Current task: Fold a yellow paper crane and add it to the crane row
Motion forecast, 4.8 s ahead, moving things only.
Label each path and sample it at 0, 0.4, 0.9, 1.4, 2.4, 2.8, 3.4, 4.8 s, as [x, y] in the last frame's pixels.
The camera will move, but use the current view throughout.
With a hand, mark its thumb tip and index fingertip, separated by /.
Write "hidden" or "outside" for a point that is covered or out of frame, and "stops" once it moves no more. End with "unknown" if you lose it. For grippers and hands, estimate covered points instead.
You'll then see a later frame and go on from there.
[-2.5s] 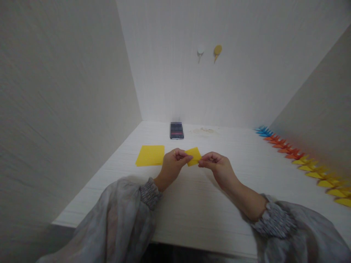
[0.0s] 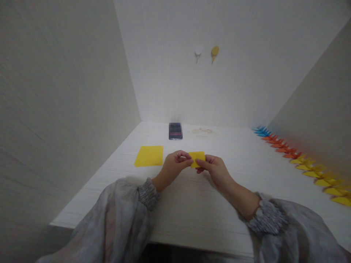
left hand: [194, 161]/[190, 158] [193, 162]/[190, 158] [193, 158]/[189, 158] [191, 158]/[183, 152] [192, 160]/[183, 155] [192, 160]/[183, 155] [193, 159]/[183, 154] [192, 163]/[180, 154]
right hand: [196, 160]/[196, 162] [197, 158]/[196, 160] [196, 158]/[196, 161] [197, 158]/[195, 160] [194, 161]/[194, 163] [194, 161]/[193, 162] [193, 161]/[192, 163] [196, 165]/[199, 170]

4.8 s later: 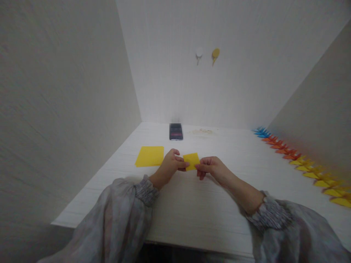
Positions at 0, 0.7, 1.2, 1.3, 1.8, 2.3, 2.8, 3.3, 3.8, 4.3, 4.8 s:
left hand: [191, 163]/[179, 154] [185, 160]/[173, 152] [191, 161]/[182, 155] [190, 160]/[183, 154] [189, 157]/[182, 150] [193, 163]/[186, 157] [195, 166]/[192, 158] [195, 169]/[193, 159] stops
right hand: [195, 165]/[198, 170] [199, 163]/[198, 168] [194, 166]/[197, 170] [194, 165]/[196, 167] [198, 166]/[193, 159] [195, 175]/[195, 171] [198, 163]/[198, 165] [199, 162]/[199, 167] stops

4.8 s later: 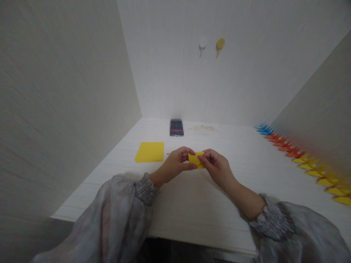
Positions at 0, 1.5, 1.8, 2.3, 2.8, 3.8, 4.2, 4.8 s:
left hand: [198, 167]/[194, 155] [196, 167]/[192, 155] [196, 168]/[193, 156] [196, 171]/[193, 158] [198, 167]/[191, 155] [200, 176]/[195, 158] [199, 170]/[194, 156] [199, 170]/[193, 154]
right hand: [200, 157]/[202, 161] [198, 159]/[204, 158] [198, 160]/[205, 158] [195, 160]/[199, 161] [193, 161]/[198, 164] [198, 161]/[201, 163] stops

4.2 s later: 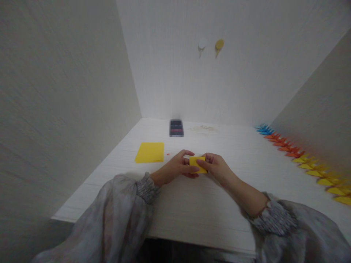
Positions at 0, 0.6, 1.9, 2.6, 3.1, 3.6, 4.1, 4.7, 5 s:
folded yellow origami paper: [197, 164] [197, 163] [196, 165] [195, 158] [193, 154] [194, 159] stops
left hand: [199, 170]/[194, 156] [199, 169]/[193, 154] [197, 172]/[191, 157] [193, 150]/[198, 159] [194, 154]/[193, 152] [192, 152]/[192, 151] stops
right hand: [196, 160]/[201, 164] [197, 159]/[198, 165] [197, 160]/[196, 165] [200, 161]/[197, 161] [201, 156]/[200, 151] [200, 158]/[198, 158] [200, 158]/[197, 159] [201, 157]/[197, 152] [202, 159]/[196, 153]

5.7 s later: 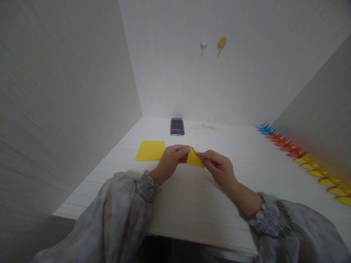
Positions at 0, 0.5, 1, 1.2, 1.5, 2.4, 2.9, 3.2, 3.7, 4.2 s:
folded yellow origami paper: [194, 159] [193, 160] [193, 161] [192, 161] [192, 161] [194, 158] [194, 160] [195, 161] [196, 165] [198, 164]
left hand: [191, 148]/[194, 150] [191, 149]/[194, 151] [191, 150]/[194, 151] [193, 152]/[194, 153] [192, 151]/[192, 152] [193, 151]/[191, 150] [195, 153]/[193, 154] [193, 150]/[192, 155] [197, 156]/[194, 159] [196, 157]/[196, 158]
right hand: [203, 159]/[196, 156] [202, 161]/[195, 158] [202, 162]/[194, 160] [202, 163]/[193, 161] [199, 163]/[193, 161] [200, 155]/[195, 158] [200, 157]/[196, 159] [201, 156]/[198, 161] stops

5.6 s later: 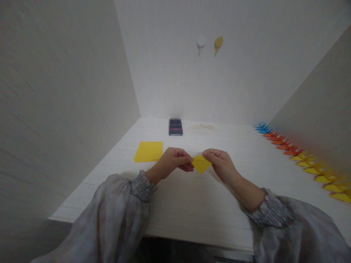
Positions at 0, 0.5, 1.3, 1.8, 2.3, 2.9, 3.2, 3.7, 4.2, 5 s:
folded yellow origami paper: [201, 163] [199, 163] [193, 156] [194, 156] [197, 154] [197, 155] [195, 156] stops
right hand: [203, 153]/[203, 158] [201, 154]/[202, 156] [202, 162]/[196, 156] [199, 159]/[197, 159] [200, 155]/[202, 158] [199, 156]/[201, 159] stops

